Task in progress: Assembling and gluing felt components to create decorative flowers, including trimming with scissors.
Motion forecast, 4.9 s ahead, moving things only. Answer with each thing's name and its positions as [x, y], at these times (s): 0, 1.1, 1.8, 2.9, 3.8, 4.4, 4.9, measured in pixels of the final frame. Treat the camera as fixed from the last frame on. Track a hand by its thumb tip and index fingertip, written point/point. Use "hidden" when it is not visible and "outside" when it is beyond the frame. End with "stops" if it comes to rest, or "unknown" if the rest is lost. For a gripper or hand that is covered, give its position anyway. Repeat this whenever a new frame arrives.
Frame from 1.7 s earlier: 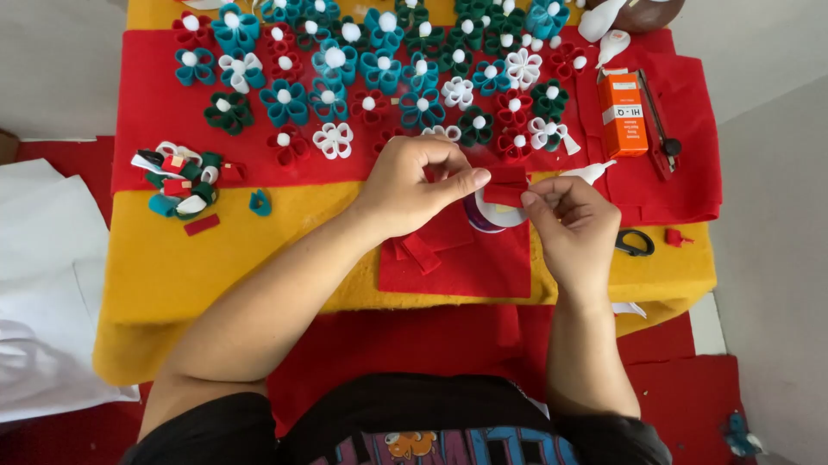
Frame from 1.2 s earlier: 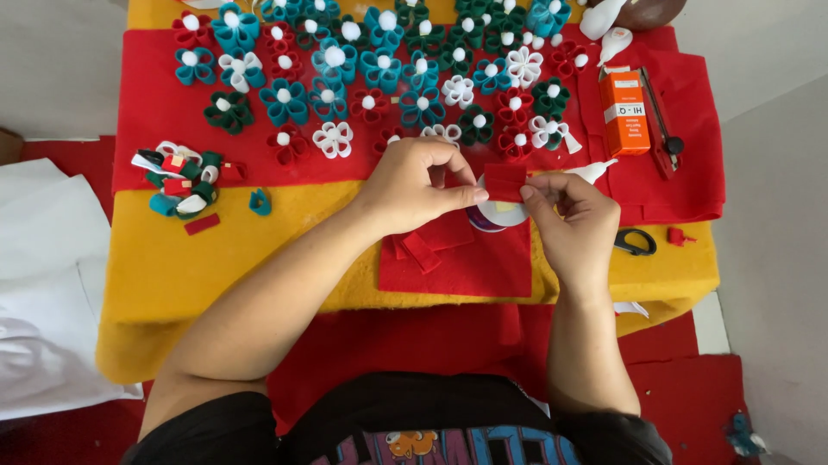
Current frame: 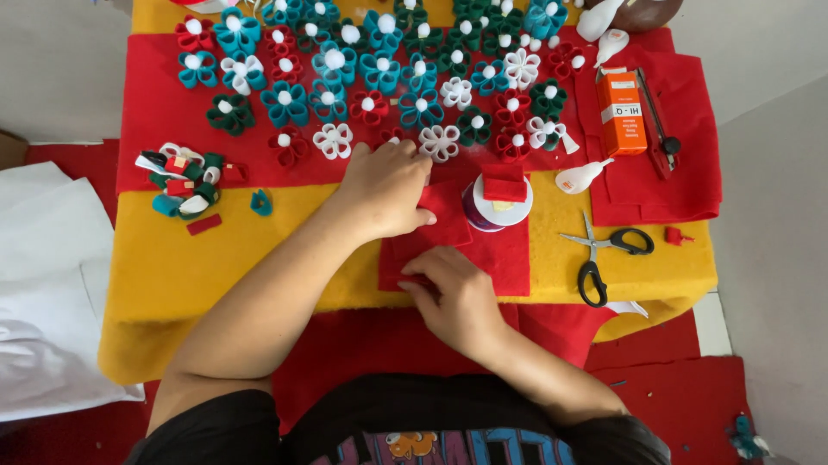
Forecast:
square red felt sheet: [437, 226] [476, 232] [497, 230] [479, 282] [526, 232] [503, 205] [508, 208]
rectangular red felt piece: hidden [428, 197] [454, 218] [415, 219] [412, 242] [412, 242] hidden
small red felt strip: hidden [523, 205] [516, 201] [503, 200] stops
left hand: [429, 220]/[420, 179] [469, 203]/[479, 205] [465, 210]/[495, 192] [415, 183]/[414, 177] [465, 178]/[443, 154] [475, 242]/[516, 186] [470, 253]/[519, 169]
right hand: [405, 283]/[406, 271] [546, 246]/[547, 199] [528, 222]/[555, 221] [525, 268]/[498, 280] [523, 248]/[611, 199] [513, 236]/[590, 195] [508, 242]/[527, 242]

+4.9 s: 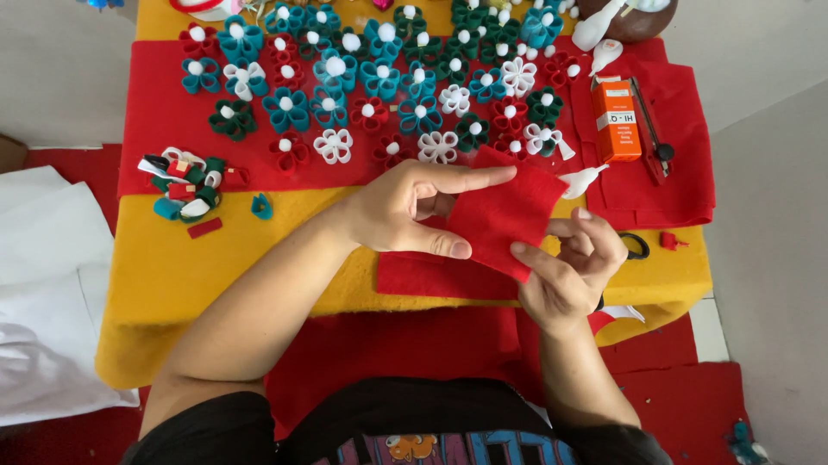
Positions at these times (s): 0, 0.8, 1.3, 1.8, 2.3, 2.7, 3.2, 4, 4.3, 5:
square red felt sheet: [507, 213] [517, 223] [515, 232] [512, 235] [513, 238] [513, 241] [508, 254] [505, 264] [507, 260] [507, 256]
left hand: [469, 258]/[517, 175] [497, 277]/[504, 235] [502, 239]/[481, 233] [495, 233]/[466, 240] [487, 226]/[460, 238] [476, 224]/[487, 226] [484, 266]/[508, 270] [484, 279]/[507, 283] [482, 273]/[506, 268] [485, 253]/[475, 248]
right hand: [507, 247]/[525, 247] [535, 236]/[549, 236] [544, 232]/[560, 233] [540, 235]/[561, 238] [540, 237]/[563, 242] [548, 238]/[569, 242] [524, 246]/[571, 232] [517, 247]/[553, 228] [526, 244]/[562, 229] [540, 241]/[579, 234]

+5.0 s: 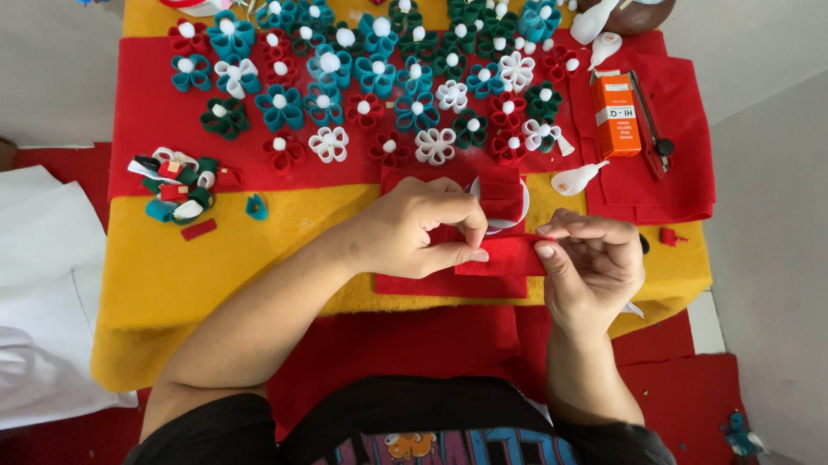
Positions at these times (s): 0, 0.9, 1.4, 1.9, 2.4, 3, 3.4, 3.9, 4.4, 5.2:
black-handled scissors: [643, 244] [643, 244] [643, 244] [643, 244] [643, 244] [595, 263] [699, 304] [560, 262] [509, 241] [492, 242]
square red felt sheet: [506, 256] [515, 240] [510, 239] [502, 242] [468, 139] [451, 116] [454, 118] [455, 107] [464, 122] [476, 159]
left hand: [484, 254]/[473, 249] [497, 269]/[535, 225] [500, 271]/[538, 218] [498, 271]/[538, 220] [477, 184]/[475, 100] [454, 153]/[445, 81] [448, 152]/[454, 101] [452, 151]/[452, 89] [454, 173]/[458, 111] [479, 209]/[492, 145]
right hand: [539, 240]/[579, 233] [494, 278]/[506, 262] [521, 226]/[515, 254] [551, 230]/[525, 263] [525, 276]/[531, 294] [594, 298]/[618, 250] [692, 315]/[696, 298] [601, 306]/[504, 265] [528, 293]/[450, 257] [522, 295]/[448, 242]

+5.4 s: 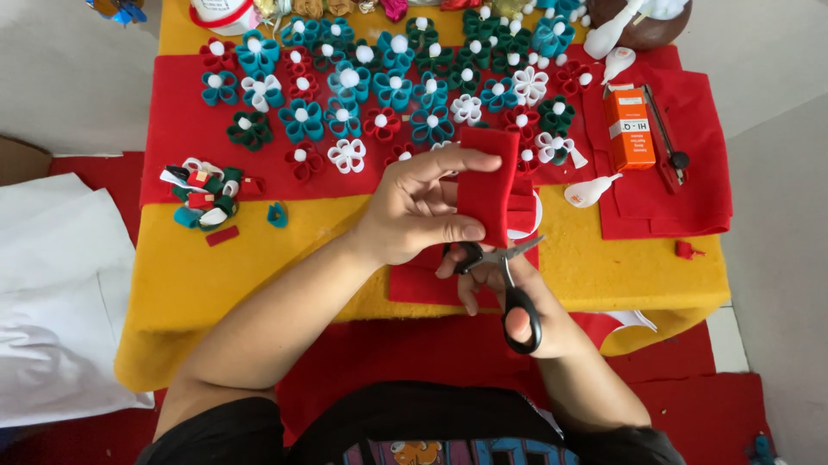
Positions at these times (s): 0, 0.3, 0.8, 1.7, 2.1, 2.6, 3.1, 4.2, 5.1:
black-handled scissors: [499, 265] [503, 272] [513, 271] [510, 290] [520, 296] [517, 290] [525, 290] [548, 279] [635, 268]
square red felt sheet: [486, 186] [489, 192] [496, 197] [496, 211] [506, 228] [506, 223] [509, 227] [514, 243] [473, 198]
left hand: [483, 232]/[499, 162] [488, 241]/[504, 160] [492, 244]/[508, 166] [480, 254]/[500, 180] [493, 272]/[520, 201] [490, 267]/[516, 198] [492, 273]/[521, 202] [493, 289]/[532, 226] [474, 217]/[484, 215]
right hand: [526, 332]/[454, 257] [534, 345]/[458, 264] [546, 345]/[459, 263] [538, 349]/[470, 304] [575, 340]/[469, 292] [554, 339]/[472, 295] [554, 342]/[482, 305] [576, 325]/[497, 296] [587, 277]/[616, 268]

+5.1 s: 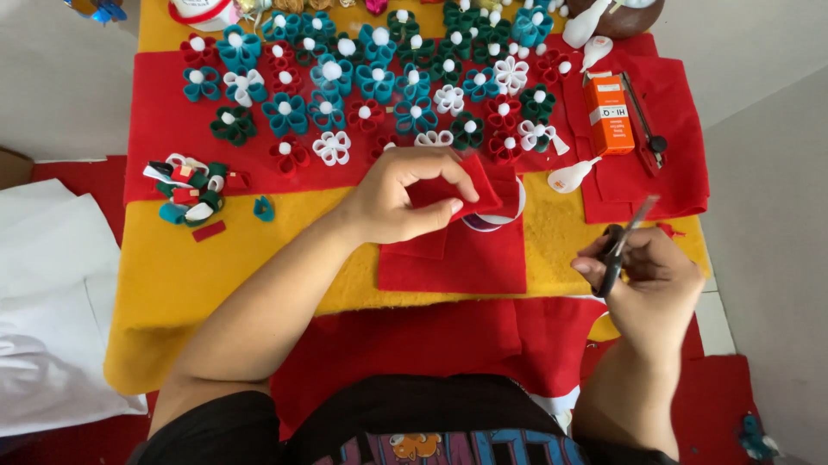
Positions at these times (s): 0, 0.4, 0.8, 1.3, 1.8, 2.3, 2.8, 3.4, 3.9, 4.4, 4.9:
black-handled scissors: [618, 245] [543, 232] [613, 241] [621, 236] [605, 219] [499, 268] [503, 257] [491, 249] [492, 247] [491, 244] [497, 249]
square red felt sheet: [459, 185] [470, 238] [507, 223] [516, 229] [504, 215] [483, 178] [480, 185] [462, 182] [463, 182] [462, 181] [472, 186]
left hand: [461, 203]/[471, 201] [475, 255]/[489, 261] [480, 224]/[491, 190] [485, 220]/[505, 203] [494, 225]/[512, 215] [479, 203]/[478, 179] [491, 212]/[494, 194] [496, 204]/[484, 179] [497, 203]/[484, 179] [494, 204]/[484, 180] [500, 213]/[492, 189]
right hand: [574, 260]/[602, 251] [491, 249]/[525, 229] [538, 230]/[586, 223] [549, 222]/[593, 223] [537, 209]/[573, 212] [482, 298]/[474, 268] [487, 283]/[478, 258] [471, 271]/[466, 248] [475, 268]/[468, 260] [471, 275]/[473, 270] [483, 270]/[470, 264]

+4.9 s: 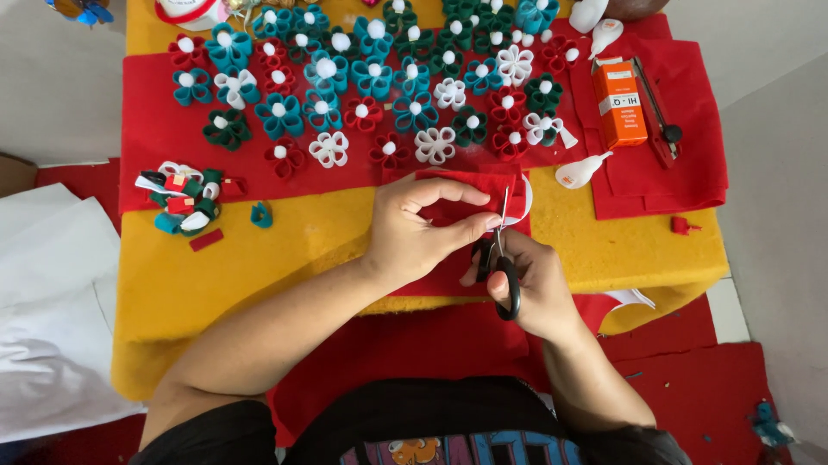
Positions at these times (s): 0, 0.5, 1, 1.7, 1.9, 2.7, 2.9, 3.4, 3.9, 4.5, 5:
black-handled scissors: [499, 252] [497, 243] [500, 246] [502, 241] [503, 240] [502, 237] [507, 237] [508, 233] [530, 238] [590, 241] [560, 241]
square red felt sheet: [471, 189] [461, 185] [468, 189] [470, 191] [471, 191] [469, 191] [472, 193] [474, 194] [453, 186] [434, 163] [440, 162]
left hand: [501, 215]/[492, 191] [497, 203]/[486, 187] [496, 210]/[489, 192] [499, 215]/[493, 197] [500, 215]/[494, 197] [500, 215]/[496, 198] [503, 220]/[498, 202] [500, 220]/[495, 202] [492, 204]/[485, 186] [461, 171]/[459, 160] [451, 173]/[464, 160]
right hand: [485, 275]/[472, 267] [477, 274]/[479, 267] [483, 269]/[481, 262] [484, 268]/[483, 261] [484, 265]/[482, 257] [482, 260]/[490, 255] [484, 261]/[485, 255] [482, 252]/[491, 249] [498, 260]/[515, 246] [591, 266]/[611, 243] [562, 218]/[577, 221]

